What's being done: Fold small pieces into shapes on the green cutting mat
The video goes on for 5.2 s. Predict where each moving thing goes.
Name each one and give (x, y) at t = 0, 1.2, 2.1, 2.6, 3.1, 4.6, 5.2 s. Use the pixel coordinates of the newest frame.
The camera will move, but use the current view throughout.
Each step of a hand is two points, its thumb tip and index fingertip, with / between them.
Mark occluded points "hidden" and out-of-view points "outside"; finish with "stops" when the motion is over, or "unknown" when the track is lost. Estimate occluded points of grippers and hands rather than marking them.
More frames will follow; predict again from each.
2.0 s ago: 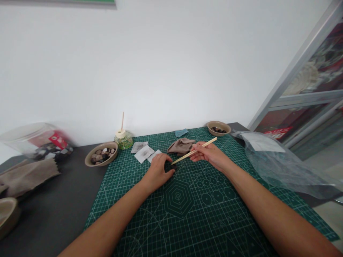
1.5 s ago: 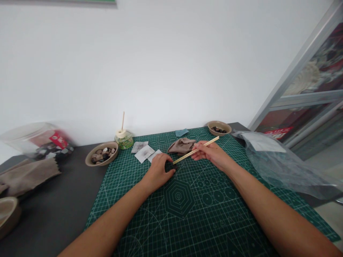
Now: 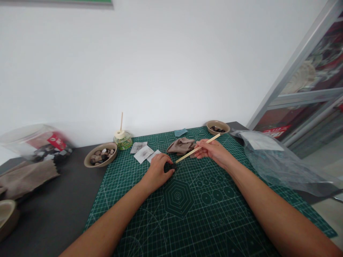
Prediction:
left hand: (171, 170)/(173, 165) (171, 171)/(174, 165) (171, 170)/(173, 165) (170, 170)/(173, 165) (171, 170)/(173, 165) (173, 164)/(172, 166) (171, 167)/(176, 158)

